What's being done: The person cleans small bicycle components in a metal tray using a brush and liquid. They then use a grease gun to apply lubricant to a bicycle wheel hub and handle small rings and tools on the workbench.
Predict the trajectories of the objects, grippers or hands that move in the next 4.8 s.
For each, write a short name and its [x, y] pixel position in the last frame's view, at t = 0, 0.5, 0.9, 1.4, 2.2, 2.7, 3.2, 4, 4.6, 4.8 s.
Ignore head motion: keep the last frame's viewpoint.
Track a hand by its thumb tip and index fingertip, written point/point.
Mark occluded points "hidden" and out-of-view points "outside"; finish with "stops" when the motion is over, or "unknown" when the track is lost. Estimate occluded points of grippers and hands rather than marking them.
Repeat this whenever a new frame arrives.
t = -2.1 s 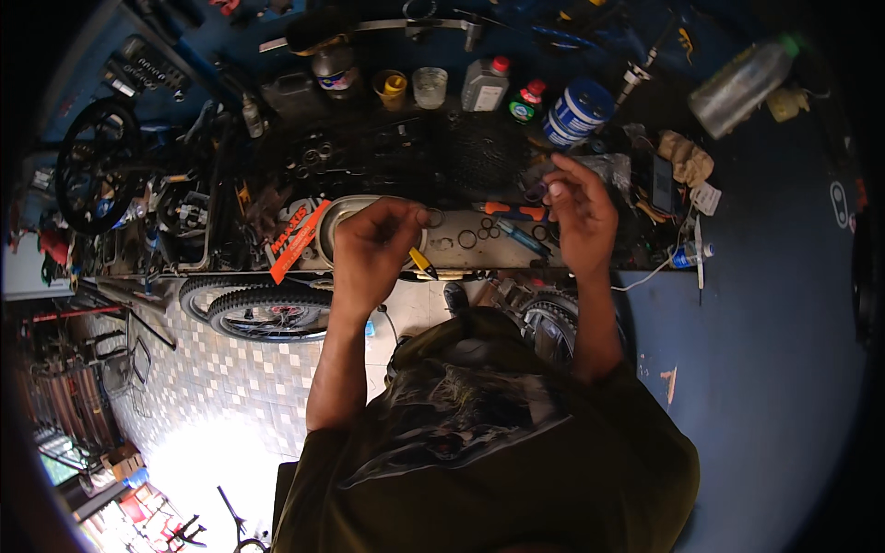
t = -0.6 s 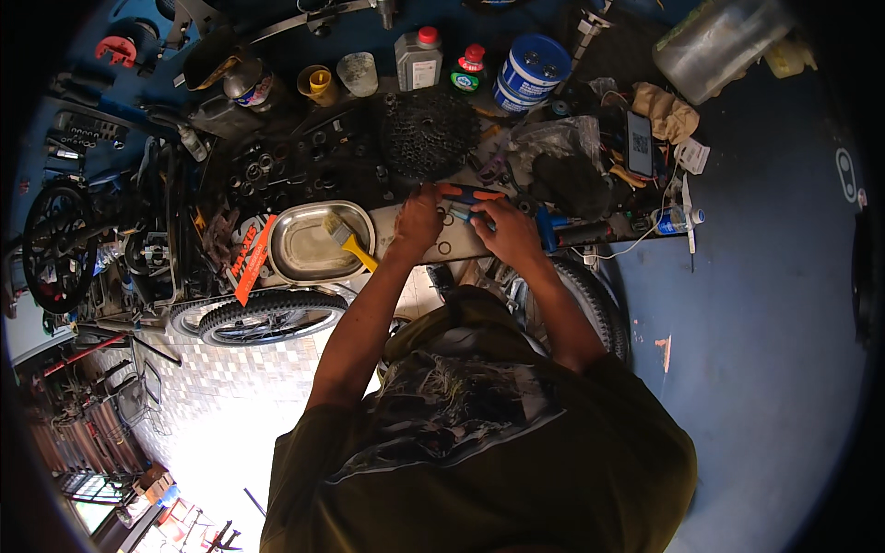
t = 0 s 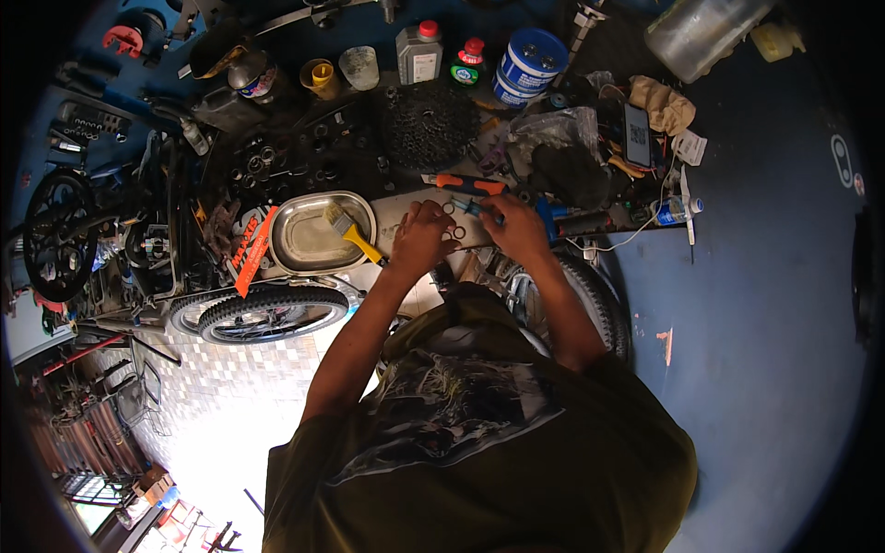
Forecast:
light-blue grease syringe: [473, 209] [474, 207] [466, 202] [481, 208] [481, 208] [474, 203] [468, 198] [479, 236] [394, 327] [392, 328]
small steel ball bearing: hidden hidden hidden hidden [548, 67] [424, 193] [365, 231] [339, 266] [328, 282] [328, 279]
left hand: [453, 247]/[453, 227] [373, 258]/[363, 259] [356, 286]/[366, 286] [345, 241]/[408, 226] [381, 244]/[392, 227] [413, 209]/[421, 201] [353, 239]/[356, 238] [318, 279]/[333, 264] [314, 303]/[319, 282] [316, 301]/[320, 279]
right hand: [484, 216]/[486, 204] [487, 220]/[491, 203] [470, 212]/[474, 200] [355, 295]/[340, 252] [548, 75]/[552, 62] [442, 208]/[438, 189] [468, 204]/[471, 180] [637, 181]/[510, 247] [540, 311]/[417, 359] [522, 318]/[417, 360]

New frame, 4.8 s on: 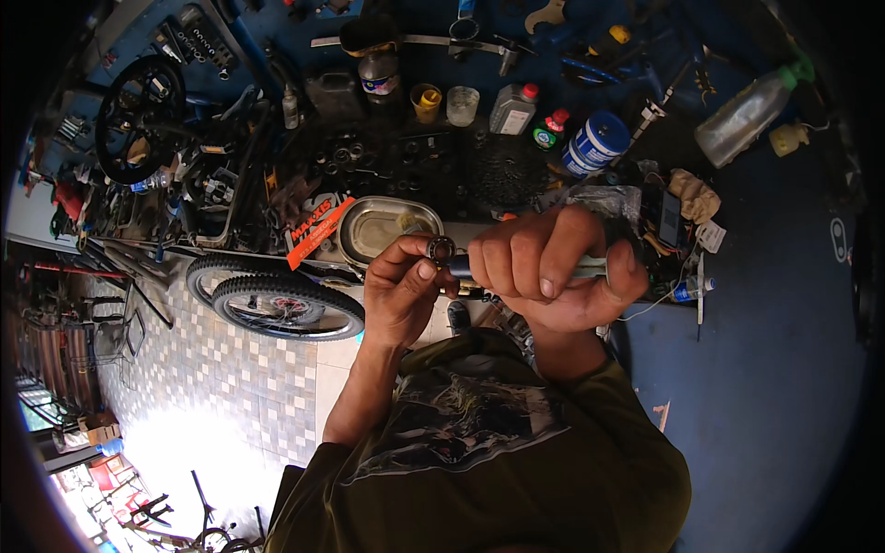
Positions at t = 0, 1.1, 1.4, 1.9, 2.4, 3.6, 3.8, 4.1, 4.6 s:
light-blue grease syringe: [539, 265] [536, 259] [535, 266] [578, 201] [519, 266] [490, 296] [501, 283] [503, 247] [498, 244]
small steel ball bearing: [440, 250] [450, 257] [450, 252] [440, 252] [442, 253] [460, 259] [459, 258] [464, 258] [463, 246]
small black seal ring: [517, 268] [517, 268] [517, 268] [517, 268] [514, 271] [463, 259] hidden hidden hidden
left hand: [422, 265]/[431, 249] [435, 264]/[451, 256] [430, 262]/[445, 252] [418, 256]/[436, 249] [429, 256]/[436, 252] [446, 266]/[455, 259] [449, 264]/[453, 257] [457, 269]/[455, 261] [457, 250]/[457, 245]
right hand: [642, 249]/[558, 289] [632, 238]/[546, 289] [626, 245]/[549, 294] [616, 188]/[545, 195] [517, 276]/[518, 257] [486, 289]/[469, 268] [472, 281]/[470, 258] [475, 263]/[475, 252] [469, 259]/[475, 251]

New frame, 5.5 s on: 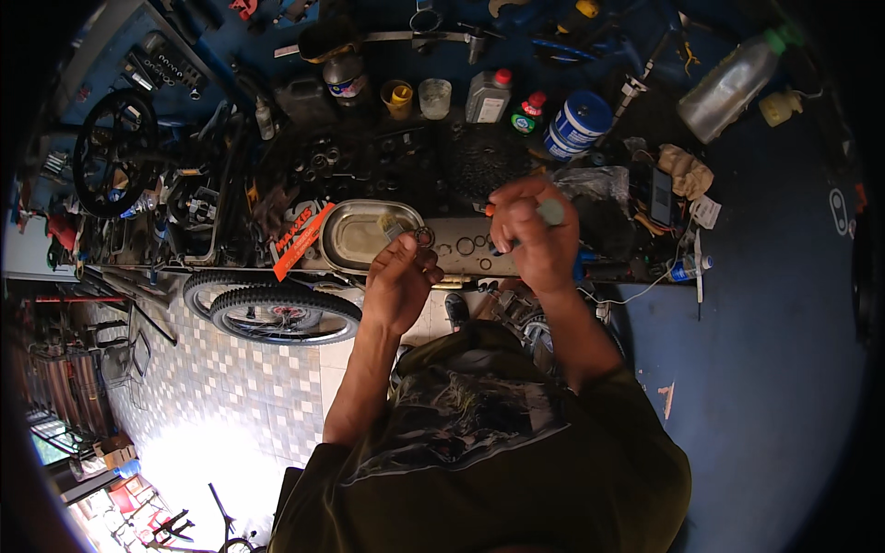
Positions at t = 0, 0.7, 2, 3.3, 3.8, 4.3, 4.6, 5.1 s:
light-blue grease syringe: [539, 218] [520, 237] [529, 209] [488, 242] [464, 276] [475, 229] [473, 232] [491, 228]
small steel ball bearing: [423, 238] [435, 243] [447, 246] [434, 249] [435, 246] [439, 244] [437, 240] [453, 241]
small black seal ring: [484, 263] hidden hidden [483, 253] [438, 244] hidden hidden hidden
left hand: [402, 236]/[417, 239] [420, 258]/[429, 245] [425, 249]/[439, 243] [419, 252]/[427, 249] [424, 248]/[434, 245] [432, 248]/[435, 243] [434, 241]/[437, 237] [438, 241]/[447, 239]
right hand: [510, 210]/[498, 197] [585, 201]/[509, 239] [591, 165]/[520, 186] [482, 251]/[488, 242] [468, 265]/[443, 253] [450, 245]/[453, 239] [450, 244]/[455, 236] [467, 241]/[468, 240]

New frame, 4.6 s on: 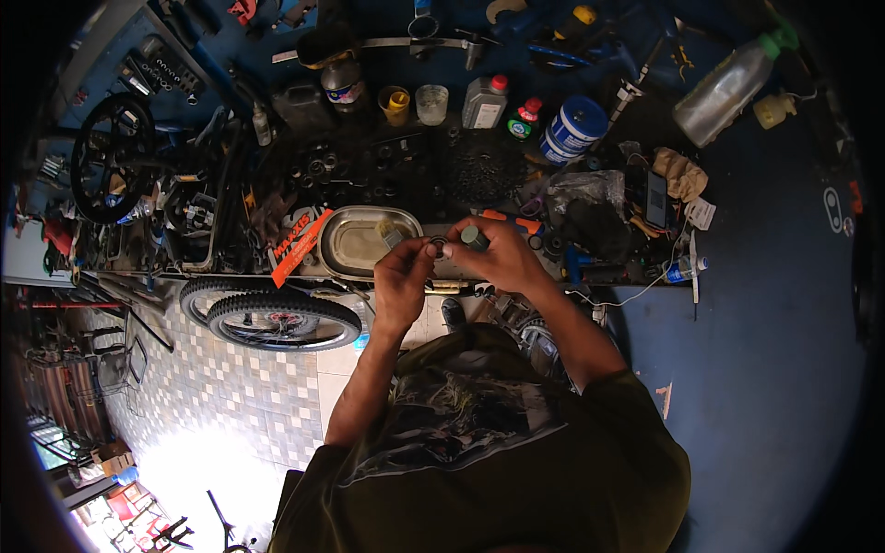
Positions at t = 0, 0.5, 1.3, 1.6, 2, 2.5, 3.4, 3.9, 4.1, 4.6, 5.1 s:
light-blue grease syringe: [472, 238] [489, 233] [478, 267] [503, 235] [513, 224] [520, 233] [592, 118] [534, 150] [483, 199] [489, 209] [489, 231]
small steel ball bearing: [436, 246] [452, 247] [460, 251] [477, 240] [485, 233] [490, 231] [580, 119] hidden hidden hidden hidden
small steel ball bearing: hidden hidden hidden hidden hidden hidden hidden [511, 166] [455, 216] [402, 249] [406, 244]
left hand: [433, 248]/[435, 243] [437, 247]/[446, 245] [443, 249]/[460, 240] [477, 265]/[471, 240] [481, 261]/[480, 231] [480, 251]/[484, 226] [455, 240]/[467, 229] [458, 231]/[459, 212] [455, 225]/[452, 213] [381, 235]/[400, 236] [387, 252]/[402, 243]
right hand: [449, 250]/[454, 242] [466, 247]/[467, 246] [484, 260]/[467, 237] [482, 240]/[479, 242] [490, 235]/[486, 228] [493, 231]/[494, 215] [584, 120]/[587, 111] [511, 167]/[511, 162] [463, 219]/[462, 211] [454, 212]/[449, 213] [552, 184]/[485, 221]

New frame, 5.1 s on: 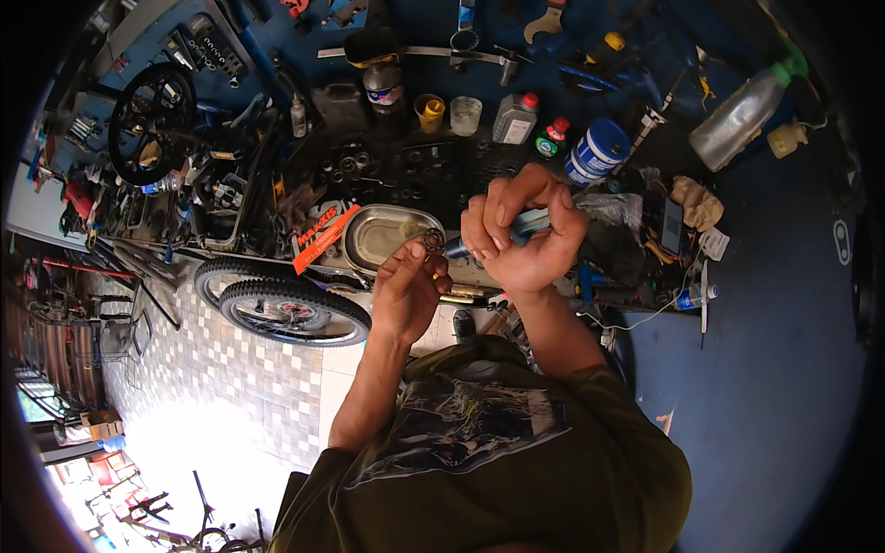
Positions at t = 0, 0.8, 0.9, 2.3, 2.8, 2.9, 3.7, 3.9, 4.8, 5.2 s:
light-blue grease syringe: [514, 228] [506, 224] [504, 223] [513, 254] [512, 252] [513, 246] [481, 257] [483, 239] [482, 239] [472, 260]
small black seal ring: hidden hidden hidden [507, 259] [508, 258] [507, 253] [443, 248] hidden hidden hidden
left hand: [412, 246]/[427, 240] [425, 250]/[443, 249] [426, 249]/[444, 249] [427, 252]/[437, 246] [424, 253]/[434, 245] [422, 253]/[432, 245] [430, 251]/[436, 245] [435, 252]/[438, 247] [438, 240]/[443, 239] [415, 235]/[427, 232]
right hand: [574, 190]/[511, 219] [553, 185]/[504, 209] [550, 186]/[501, 210] [507, 261]/[512, 247] [508, 256]/[510, 246] [505, 252]/[508, 244] [453, 259]/[452, 239] [453, 250]/[456, 240] [455, 246]/[455, 229] [454, 250]/[442, 235]

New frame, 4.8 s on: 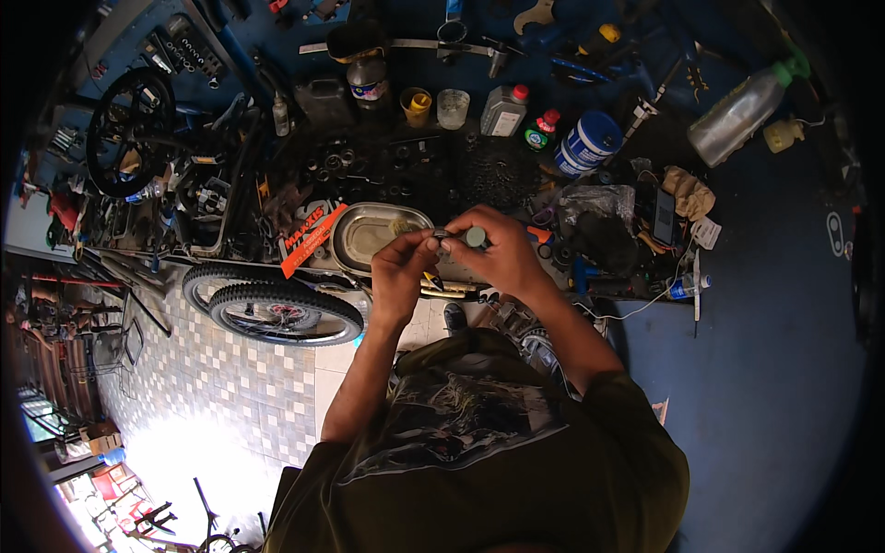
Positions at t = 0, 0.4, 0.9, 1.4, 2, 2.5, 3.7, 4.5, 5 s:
light-blue grease syringe: [476, 238] [466, 260] [509, 230] [501, 235] [498, 230] [504, 234] [492, 237] [472, 238] [464, 241]
small steel ball bearing: [440, 236] [422, 243] [428, 239] [428, 237] [437, 248] [438, 242] stops
small black seal ring: hidden hidden hidden hidden hidden hidden [482, 246] [434, 242] hidden
left hand: [430, 240]/[434, 238] [406, 235]/[418, 232] [412, 240]/[423, 237] [413, 241]/[423, 236] [421, 242]/[432, 244] [416, 238]/[426, 242] [417, 246]/[423, 244] [422, 245]/[428, 242] [425, 242]/[429, 239]
right hand: [447, 246]/[447, 229] [447, 250]/[434, 235] [577, 192]/[494, 191] [546, 203]/[490, 210] [538, 195]/[490, 209] [545, 200]/[498, 215] [481, 245]/[486, 235] [443, 249]/[443, 236] [441, 249]/[445, 245]

